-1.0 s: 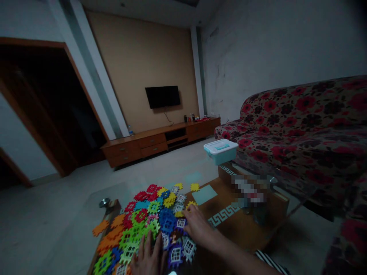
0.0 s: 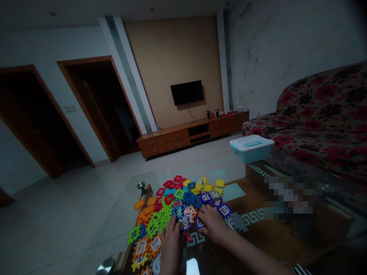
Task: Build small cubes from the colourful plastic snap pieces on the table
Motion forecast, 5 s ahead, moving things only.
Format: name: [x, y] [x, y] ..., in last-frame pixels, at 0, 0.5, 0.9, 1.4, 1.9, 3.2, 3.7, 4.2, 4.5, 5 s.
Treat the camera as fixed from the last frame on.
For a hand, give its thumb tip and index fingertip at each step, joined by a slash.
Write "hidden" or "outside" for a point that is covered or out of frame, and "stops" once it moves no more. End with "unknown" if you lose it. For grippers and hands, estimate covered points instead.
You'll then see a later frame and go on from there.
purple window snap piece stack: [185, 222] [188, 233] [188, 246] [201, 264] [203, 262] hidden hidden [202, 249] [202, 252] [202, 252]
purple window snap piece: [200, 223] [204, 233] [208, 242] [210, 237] [209, 239] hidden hidden hidden hidden hidden
purple window snap piece: hidden hidden hidden hidden hidden hidden [202, 193] [208, 198] [199, 226] hidden
left hand: [179, 233]/[183, 224] [187, 240]/[186, 233] [187, 243]/[187, 245] [193, 254]/[197, 245] outside/[196, 237] unknown
right hand: [201, 232]/[198, 221] [205, 218]/[202, 222] [210, 254]/[204, 240] [214, 249]/[205, 231] [217, 250]/[204, 232] [203, 202]/[201, 197] [201, 196]/[201, 197] [207, 195]/[205, 197] [204, 225]/[197, 226] [218, 220]/[211, 213]

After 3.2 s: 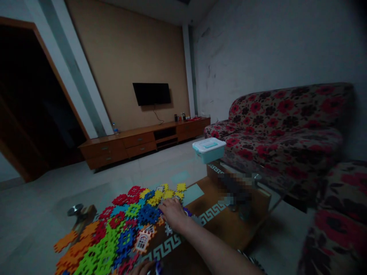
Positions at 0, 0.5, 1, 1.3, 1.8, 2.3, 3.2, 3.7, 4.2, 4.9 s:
purple window snap piece stack: hidden hidden outside outside outside outside hidden hidden [154, 264] [158, 271]
purple window snap piece: hidden [159, 207] [165, 211] [150, 252] hidden hidden hidden hidden hidden hidden
purple window snap piece: hidden hidden hidden [165, 217] [165, 217] [165, 217] [165, 217] [169, 204] hidden hidden
purple window snap piece: [187, 213] [187, 213] [187, 213] [187, 213] [187, 213] [180, 214] [178, 212] [178, 211] [183, 214] [188, 214]
right hand: [161, 216]/[160, 211] [158, 211]/[158, 211] [165, 208]/[163, 210] [156, 248]/[148, 252] [176, 234]/[168, 227] [181, 221]/[178, 207] [175, 216]/[172, 208] [180, 217]/[176, 207] [186, 224]/[182, 209] [190, 221]/[189, 211]

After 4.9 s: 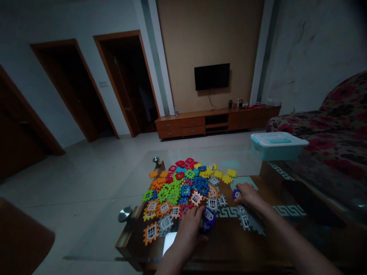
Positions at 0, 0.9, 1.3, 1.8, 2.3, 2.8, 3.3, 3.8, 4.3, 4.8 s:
purple window snap piece stack: [209, 218] [201, 222] [204, 223] [200, 221] [201, 220] [200, 225] [200, 226] [206, 223] stops
left hand: [202, 244]/[204, 209] [199, 240]/[194, 200] [197, 239]/[202, 215] [196, 241]/[194, 204] unknown
right hand: [236, 201]/[236, 193] [199, 215]/[195, 213] [215, 226]/[197, 210] [201, 237]/[194, 210] [203, 234]/[193, 210] [207, 236]/[191, 214] [205, 245]/[191, 213] [218, 245]/[212, 221] [217, 242]/[210, 221] [217, 242]/[209, 216]

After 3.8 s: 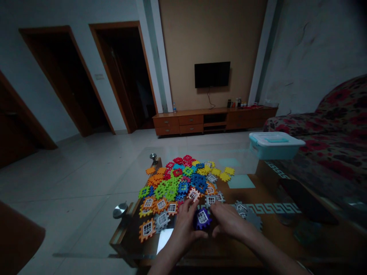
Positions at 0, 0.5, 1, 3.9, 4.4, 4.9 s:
purple window snap piece stack: [203, 218] [204, 222] [204, 221] [250, 162] stops
plain grey snap piece: [254, 221] [254, 221] [254, 221] [234, 196] [243, 194] [241, 194]
right hand: [215, 240]/[210, 217] [214, 237]/[208, 217] [214, 237]/[206, 212] [234, 207]/[226, 186] [246, 201]/[236, 187] [226, 209]/[217, 195]

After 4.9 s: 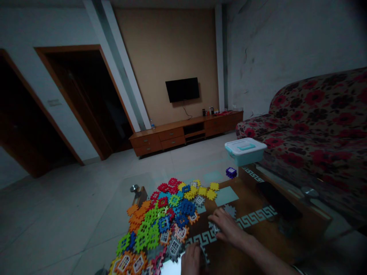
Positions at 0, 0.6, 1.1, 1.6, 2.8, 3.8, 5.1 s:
grey window snap piece: [199, 201] [199, 201] [199, 201] [199, 201] [201, 204] [209, 219] hidden
grey window snap piece: outside outside outside outside outside outside [170, 251]
right hand: [219, 237]/[209, 222] [202, 256]/[197, 253] [218, 241]/[212, 227] [210, 269]/[191, 247] [205, 214]/[199, 208] [214, 228]/[206, 222] [203, 199]/[198, 197]

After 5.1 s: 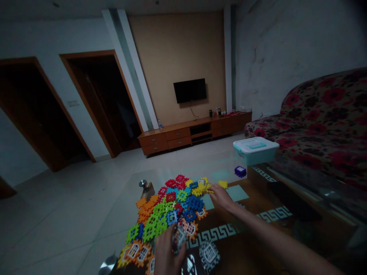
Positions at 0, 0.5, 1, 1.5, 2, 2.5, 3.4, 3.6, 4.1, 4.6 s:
grey window snap piece: [202, 183] [199, 176] [211, 191] hidden hidden hidden hidden hidden hidden hidden
right hand: [211, 194]/[206, 192] [200, 184]/[199, 182] [215, 197]/[211, 195] [211, 240]/[203, 242] [210, 242]/[204, 242] [219, 273]/[206, 249] outside/[205, 238] [216, 272]/[204, 244] outside/[213, 243] [222, 274]/[214, 250]

